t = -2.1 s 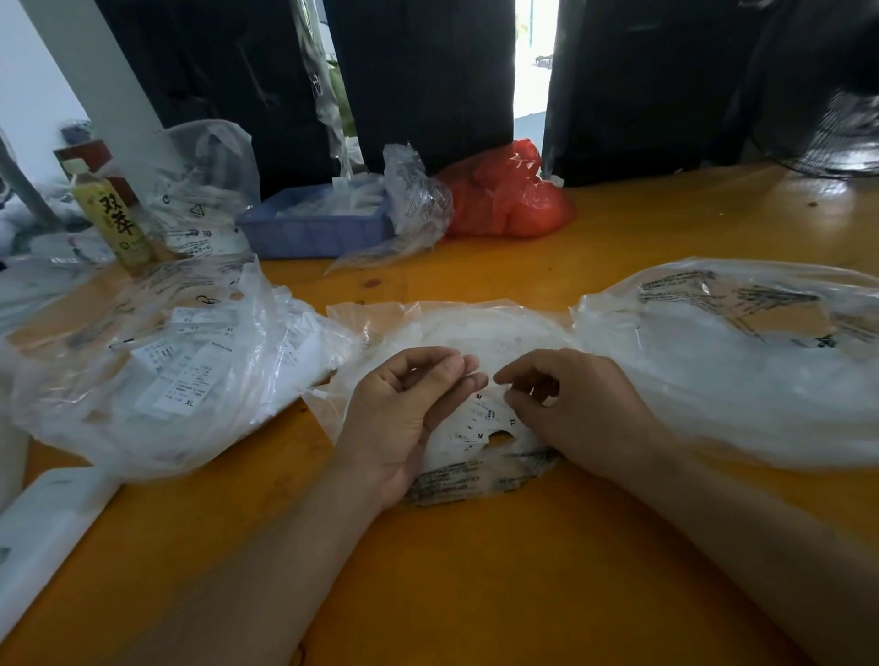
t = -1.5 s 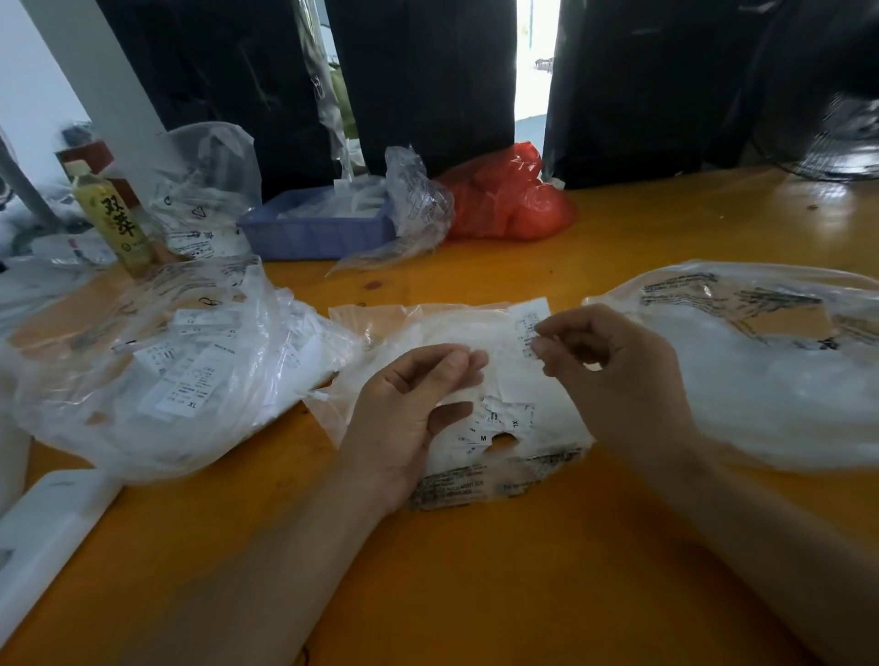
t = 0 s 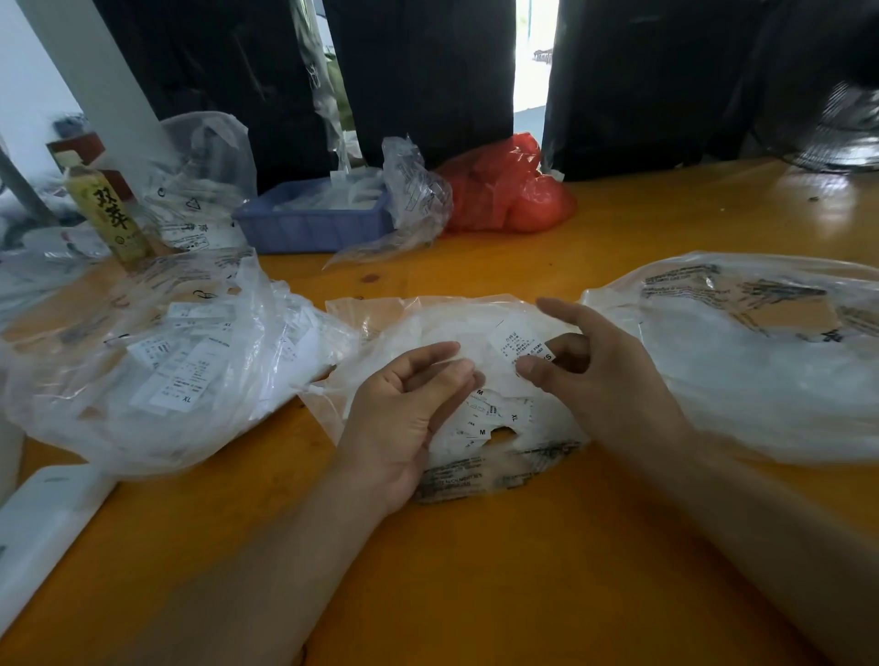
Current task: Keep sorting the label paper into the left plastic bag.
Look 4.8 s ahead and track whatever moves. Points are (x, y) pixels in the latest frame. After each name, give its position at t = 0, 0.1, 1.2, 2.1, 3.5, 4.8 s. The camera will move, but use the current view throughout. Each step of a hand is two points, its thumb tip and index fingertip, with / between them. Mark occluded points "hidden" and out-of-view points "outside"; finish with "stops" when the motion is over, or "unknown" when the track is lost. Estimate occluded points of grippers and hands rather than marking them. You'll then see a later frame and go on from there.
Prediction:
white printed paper label: (521, 346) (520, 345) (533, 338) (511, 371) (481, 389) hidden
small clear plastic sleeve: (475, 365) (476, 363) (490, 366) (487, 377) (481, 389) hidden
left hand: (466, 368)/(460, 347) (468, 372)/(467, 353) (475, 372)/(482, 361) (481, 379)/(487, 363) (479, 364)/(486, 351) (267, 276)/(278, 266)
right hand: (515, 356)/(530, 305) (516, 356)/(526, 333) (530, 348)/(546, 326) (513, 365)/(521, 362) (496, 374)/(487, 361) (574, 290)/(562, 291)

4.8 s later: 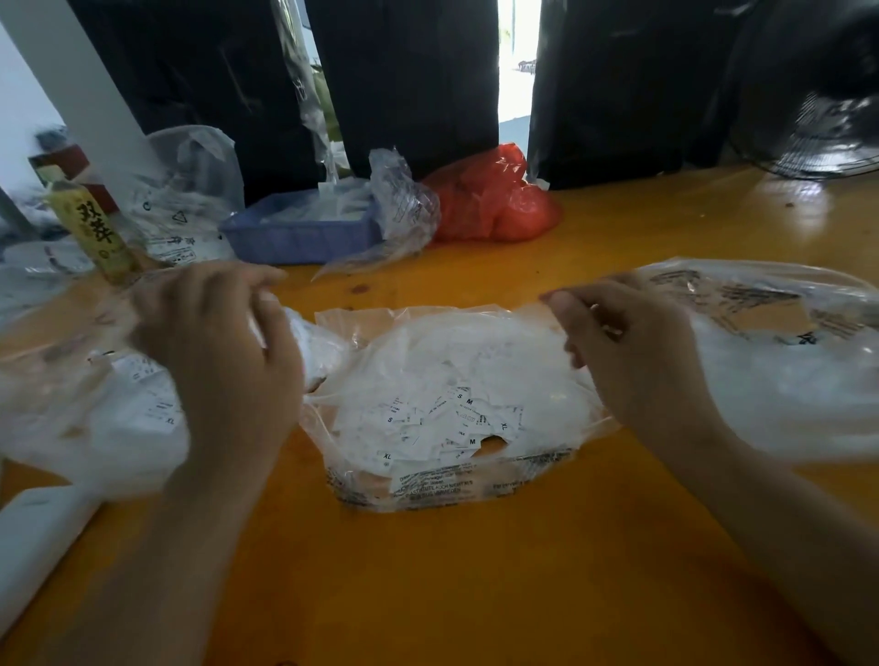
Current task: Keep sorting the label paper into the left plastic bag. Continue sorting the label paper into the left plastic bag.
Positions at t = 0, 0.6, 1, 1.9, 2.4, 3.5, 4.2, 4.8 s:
white printed paper label: hidden hidden hidden hidden (517, 369) (516, 334) (503, 352) (488, 388)
small clear plastic sleeve: (544, 310) (480, 379) (475, 380) (451, 375) (462, 378) (469, 377) (473, 378) (476, 396)
left hand: (254, 291)/(265, 281) (457, 371)/(469, 367) (463, 382)/(459, 372) (428, 366)/(428, 352) (444, 379)/(447, 360) (454, 375)/(466, 367) (462, 376)/(472, 369) (469, 386)/(476, 368)
right hand: (559, 300)/(548, 301) (498, 365)/(501, 367) (492, 365)/(492, 381) (493, 404)/(492, 378) (518, 372)/(521, 373) (531, 331)/(531, 319) (520, 345)/(520, 335) (503, 368)/(493, 353)

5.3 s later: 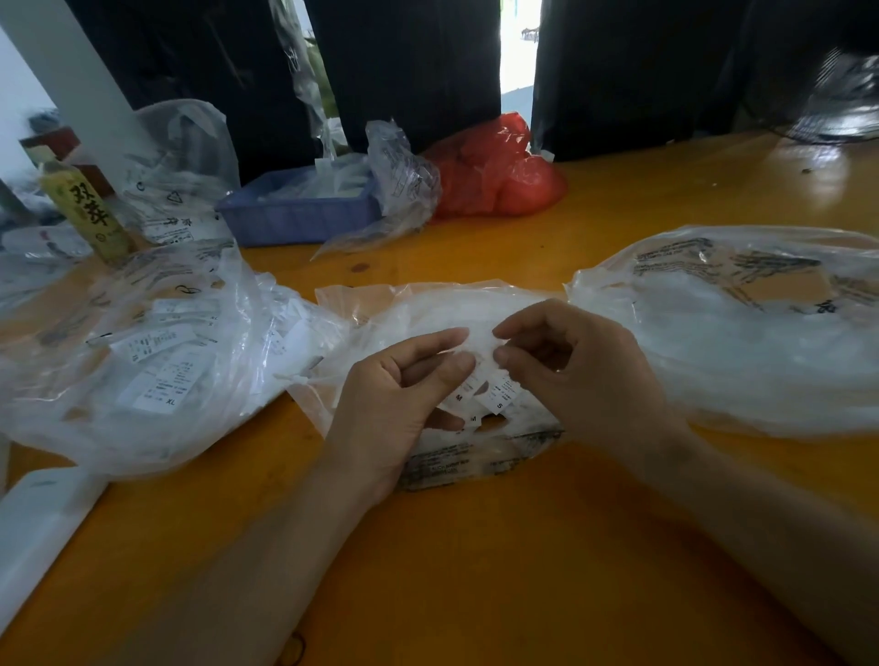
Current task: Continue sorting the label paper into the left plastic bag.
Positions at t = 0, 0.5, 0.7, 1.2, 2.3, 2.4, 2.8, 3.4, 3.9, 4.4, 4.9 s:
white printed paper label: (475, 372) (339, 377) (287, 379) (166, 384) stops
white printed paper label: hidden hidden hidden hidden hidden hidden hidden (512, 398) (508, 356) (539, 338) (536, 341)
small clear plastic sleeve: (475, 372) (339, 377) (287, 379) (166, 384) stops
small clear plastic sleeve: hidden hidden hidden (535, 310) (466, 353) (466, 354) (466, 354) (454, 364) (458, 364) (469, 363) (461, 358)
left hand: (469, 357)/(467, 330) (144, 318)/(157, 325) (178, 347)/(186, 337) (338, 278)/(345, 266) (448, 332)/(471, 334) (447, 335)/(469, 336) (450, 342)/(456, 344) (440, 348)/(440, 320) (448, 351)/(441, 345) (458, 366)/(447, 350) (448, 346)/(459, 345)
right hand: (497, 349)/(497, 331) (668, 311)/(673, 329) (671, 320)/(667, 336) (560, 286)/(549, 291) (490, 343)/(493, 374) (490, 344)/(493, 367) (489, 350)/(491, 370) (478, 399)/(487, 369) (507, 322)/(495, 335) (522, 334)/(527, 294) (517, 331)/(523, 323)

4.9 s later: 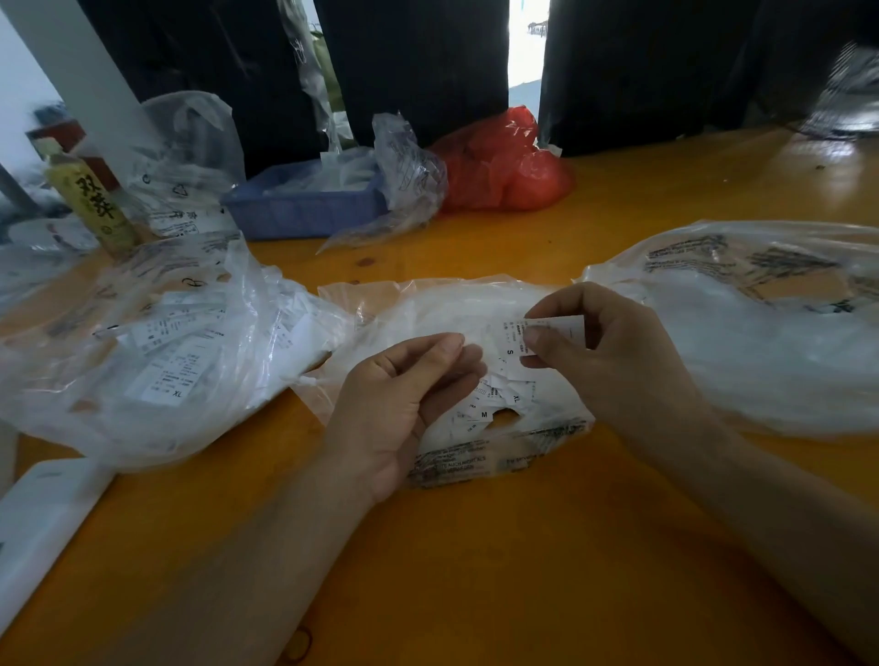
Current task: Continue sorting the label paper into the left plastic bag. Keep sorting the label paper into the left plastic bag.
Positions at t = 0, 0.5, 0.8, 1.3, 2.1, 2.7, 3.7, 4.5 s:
white printed paper label: (545, 336) (535, 337) (537, 335) (530, 345) (509, 365) (521, 361) (535, 333) (513, 356)
small clear plastic sleeve: (470, 353) (478, 357) (475, 352) (487, 362) (483, 369) (483, 367) (470, 359) (473, 365)
left hand: (457, 341)/(468, 340) (462, 346)/(477, 342) (457, 343)/(474, 335) (481, 356)/(481, 346) (473, 352)/(475, 337) (468, 347)/(465, 336) (467, 358)/(461, 343) (468, 346)/(463, 341)
right hand: (527, 326)/(533, 318) (522, 325)/(530, 321) (523, 322)/(535, 318) (518, 329)/(532, 326) (503, 350)/(506, 352) (510, 349)/(512, 352) (522, 327)/(528, 307) (511, 346)/(514, 340)

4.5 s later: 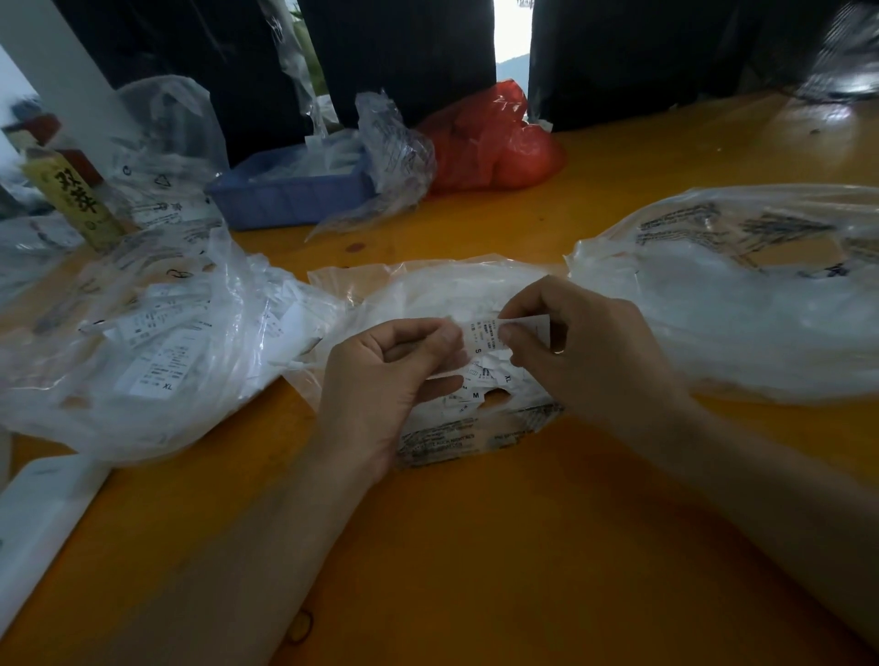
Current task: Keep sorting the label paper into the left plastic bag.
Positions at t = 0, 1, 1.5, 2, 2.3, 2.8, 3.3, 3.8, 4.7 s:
white printed paper label: (503, 334) (501, 348) (501, 337) (476, 355) (471, 350) (376, 355) (271, 359) (157, 365) (157, 365)
small clear plastic sleeve: (463, 345) (468, 351) (479, 349) (476, 355) (471, 350) (376, 355) (271, 359) (157, 365) (157, 365)
left hand: (457, 326)/(453, 322) (454, 327)/(446, 322) (472, 347)/(464, 322) (469, 339)/(464, 322) (467, 334)/(462, 311) (153, 310)/(169, 293) (187, 293)/(179, 272) (475, 317)/(483, 306) (455, 331)/(447, 323)
right hand: (502, 325)/(504, 319) (501, 335)/(504, 334) (499, 331)/(503, 310) (484, 335)/(487, 327) (492, 335)/(496, 328) (697, 255)/(693, 283) (666, 225)/(668, 241) (517, 300)/(499, 300) (523, 310)/(521, 324)

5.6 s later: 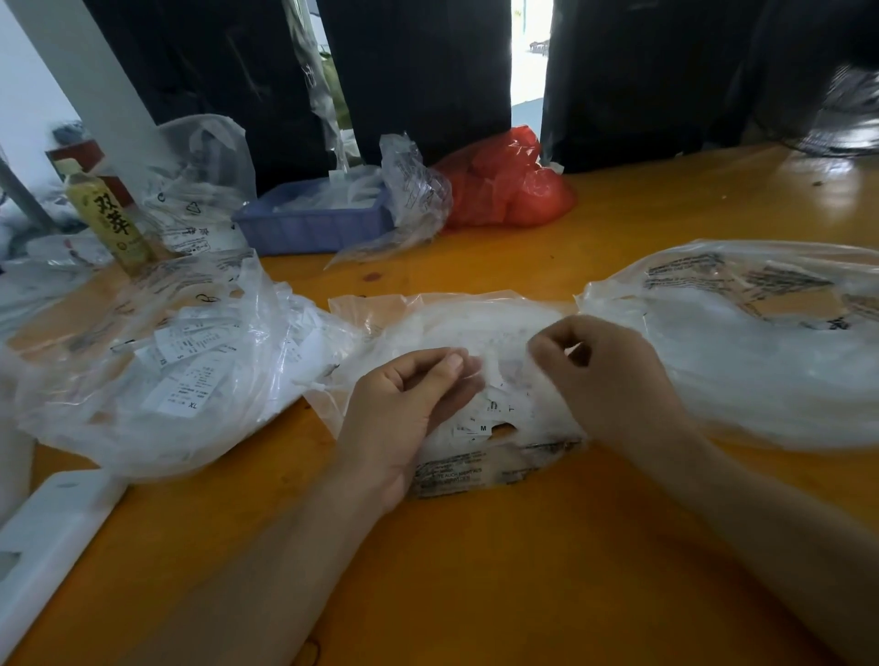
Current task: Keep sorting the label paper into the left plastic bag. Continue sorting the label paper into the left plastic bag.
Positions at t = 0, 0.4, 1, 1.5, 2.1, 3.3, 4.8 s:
white printed paper label: (519, 357) (535, 341) (528, 343) (525, 358) (505, 370) hidden (189, 390)
small clear plastic sleeve: (472, 371) (477, 366) (487, 366) (488, 370) (492, 376) hidden (189, 390)
left hand: (458, 358)/(466, 354) (461, 361)/(469, 355) (486, 373)/(486, 356) (485, 369)/(485, 357) (476, 370)/(482, 353) (185, 362)/(190, 337) (487, 372)/(485, 340)
right hand: (534, 337)/(534, 357) (539, 337)/(551, 310) (534, 342)/(526, 332) (525, 355)/(523, 343) (515, 355)/(520, 322) (704, 334)/(691, 355) (514, 349)/(515, 328)

